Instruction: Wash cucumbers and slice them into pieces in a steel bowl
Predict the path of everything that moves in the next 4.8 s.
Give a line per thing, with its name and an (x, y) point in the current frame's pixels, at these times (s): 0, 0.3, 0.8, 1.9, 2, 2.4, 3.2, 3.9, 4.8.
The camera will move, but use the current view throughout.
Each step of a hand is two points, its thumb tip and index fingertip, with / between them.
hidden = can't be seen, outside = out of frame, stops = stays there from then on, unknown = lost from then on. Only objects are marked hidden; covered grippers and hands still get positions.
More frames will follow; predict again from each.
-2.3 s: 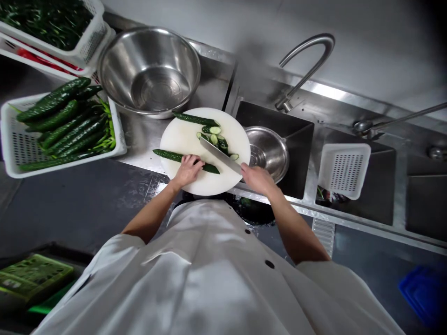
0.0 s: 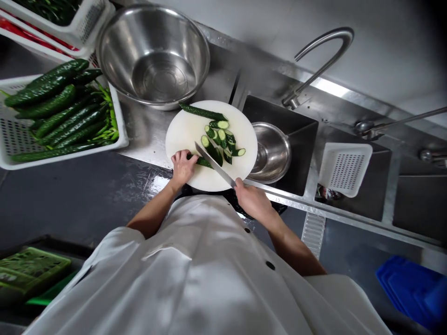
steel cleaver: (217, 167) (207, 164) (199, 161) (307, 176) (300, 182) (278, 204) (218, 147) (227, 173) (207, 167)
whole cucumber: (194, 160) (189, 159) (185, 156) hidden hidden hidden hidden hidden hidden
cucumber with a cut end: (203, 113) (203, 113) (203, 113) (203, 113) (203, 113) (202, 109) (195, 161) stops
left hand: (192, 161)/(198, 160) (187, 159)/(192, 158) (179, 159)/(184, 158) (237, 204)/(235, 207) (254, 211)/(256, 212) (215, 123)/(217, 113) (192, 164)/(197, 158) (202, 165)/(208, 163) (188, 163)/(193, 161)
right hand: (235, 187)/(235, 185) (224, 184)/(224, 182) (215, 183)/(215, 181) (285, 201)/(282, 202) unknown

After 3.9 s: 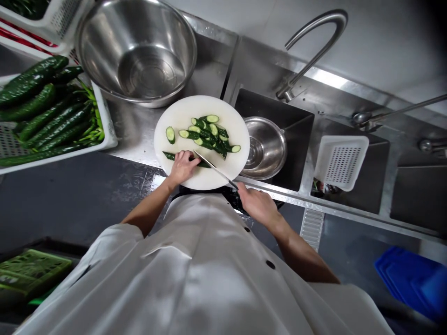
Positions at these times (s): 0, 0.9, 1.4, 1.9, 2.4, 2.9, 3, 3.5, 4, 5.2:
steel cleaver: (218, 171) (198, 166) (192, 167) (183, 165) (213, 153) (246, 159) (257, 162) (230, 145) (209, 141) (244, 164)
cucumber with a cut end: (187, 159) (184, 158) (175, 157) (170, 156) hidden hidden hidden hidden hidden hidden
pile of cucumber chunks: (210, 135) (210, 135) (210, 135) (210, 135) (209, 134) (208, 133) (212, 134) (206, 133) (190, 122) (192, 122)
left hand: (193, 163)/(199, 162) (179, 162)/(184, 160) (170, 159)/(174, 157) (168, 161)/(173, 157) (185, 165)/(191, 161) (190, 148)/(176, 127) (199, 149)/(185, 127) (220, 163)/(216, 139) (203, 154)/(204, 132) (221, 151)/(225, 146)
right hand: (239, 192)/(238, 187) (218, 185)/(218, 183) (208, 185)/(209, 182) (202, 187)/(202, 186) (232, 167)/(235, 166) (251, 184)/(249, 183) (252, 185)/(250, 183) (221, 171)/(225, 160) (203, 167)/(207, 156) (254, 192)/(250, 188)

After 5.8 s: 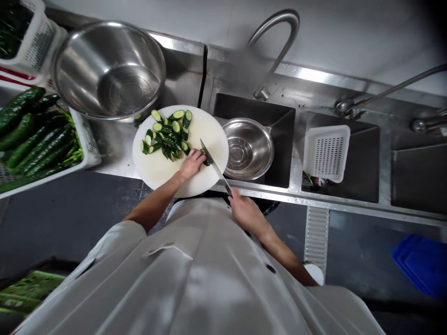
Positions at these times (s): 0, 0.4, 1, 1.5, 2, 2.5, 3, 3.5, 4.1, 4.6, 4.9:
steel cleaver: (216, 167) (211, 163) (213, 167) (210, 164) (211, 172) (242, 159) (223, 172) (218, 166) (218, 167) (218, 173) (227, 159)
cucumber chunk: hidden hidden hidden hidden (187, 150) (207, 161) (212, 162) (212, 162) (212, 163) hidden hidden
left hand: (201, 159)/(206, 159) (202, 159)/(205, 160) (200, 158)/(205, 160) (199, 159)/(205, 160) (184, 151)/(188, 151) (204, 164)/(207, 158) (208, 166)/(213, 164) (207, 163)/(212, 163) (206, 163)/(210, 164) (192, 129)/(192, 123) (200, 128)/(201, 123)
right hand: (228, 196)/(228, 194) (225, 193)/(226, 191) (224, 193)/(224, 191) (223, 189)/(222, 187) (227, 195)/(226, 193) (248, 185)/(247, 182) (232, 201)/(233, 197) (229, 195)/(229, 193) (227, 192)/(227, 190) (234, 198)/(232, 197) (238, 182)/(238, 182)

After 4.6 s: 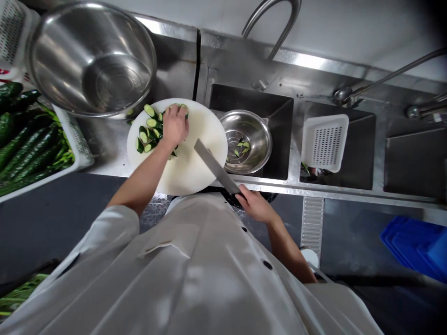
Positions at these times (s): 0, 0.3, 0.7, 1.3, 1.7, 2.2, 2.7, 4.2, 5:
steel cleaver: (217, 169) (226, 155) (226, 161) (217, 167) (219, 170) (211, 163) (210, 164) (216, 164) (216, 167)
cucumber chunk: (184, 112) (191, 113) (204, 152) (201, 159) (204, 159) (204, 159) (202, 159) hidden hidden
cucumber chunk: hidden hidden hidden hidden hidden hidden hidden (170, 139) (197, 154)
left hand: (188, 125)/(188, 118) (196, 123)/(197, 118) (196, 156)/(204, 154) (198, 164)/(204, 160) (199, 162)/(204, 159) (198, 160)/(204, 159) (196, 160)/(202, 161) (179, 144)/(179, 140) (193, 159)/(199, 157)
right hand: (235, 194)/(233, 193) (238, 178)/(238, 178) (240, 186)/(238, 184) (230, 196)/(230, 192) (232, 198)/(232, 194) (228, 192)/(227, 189) (225, 192)/(225, 190) (232, 187)/(231, 186) (231, 195)/(230, 189)

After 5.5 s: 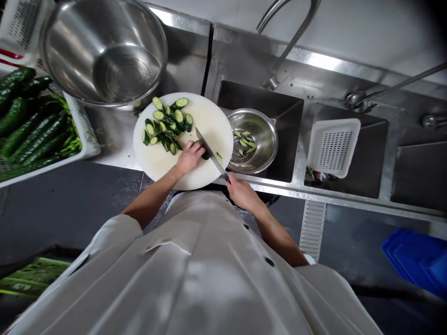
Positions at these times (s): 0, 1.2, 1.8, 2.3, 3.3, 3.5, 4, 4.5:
steel cleaver: (213, 156) (211, 158) (216, 155) (233, 149) (220, 164) (215, 160) stops
cucumber chunk: hidden hidden hidden (200, 150) (206, 156) stops
left hand: (199, 154)/(205, 153) (198, 153)/(203, 156) (189, 151)/(196, 150) (196, 152)/(201, 152) (201, 157)/(208, 156) stops
right hand: (228, 183)/(227, 180) (226, 184)/(225, 180) (231, 184)/(229, 179) (242, 173)/(242, 171) (231, 190)/(231, 186) (230, 189)/(229, 186) stops

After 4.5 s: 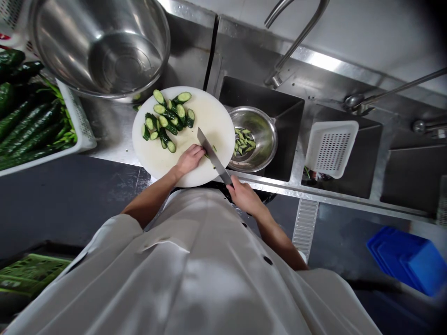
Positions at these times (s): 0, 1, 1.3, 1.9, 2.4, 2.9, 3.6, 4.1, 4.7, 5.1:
steel cleaver: (215, 159) (215, 168) (229, 153) (221, 162) (214, 159) (210, 157) (214, 161) (215, 167) (238, 153) (217, 162)
cucumber chunk: hidden hidden (170, 140) (203, 153) (205, 155) (205, 155) (204, 154) hidden hidden hidden
cucumber chunk: hidden hidden hidden (172, 139) (172, 139) (172, 139) (172, 139) (173, 140) (198, 151) (203, 152)
left hand: (202, 154)/(206, 155) (179, 151)/(185, 147) (171, 148)/(177, 145) (199, 159)/(205, 158) (200, 157)/(206, 155) (199, 156)/(205, 156) (199, 156)/(203, 157) (177, 147)/(183, 141) (191, 152)/(198, 148) (201, 156)/(206, 153)
right hand: (228, 186)/(228, 182) (236, 195)/(235, 194) (242, 176)/(242, 176) (234, 188)/(234, 183) (229, 187)/(228, 183) (227, 187)/(226, 182) (227, 187)/(226, 182) (232, 192)/(230, 188) (245, 180)/(244, 177) (229, 192)/(229, 186)

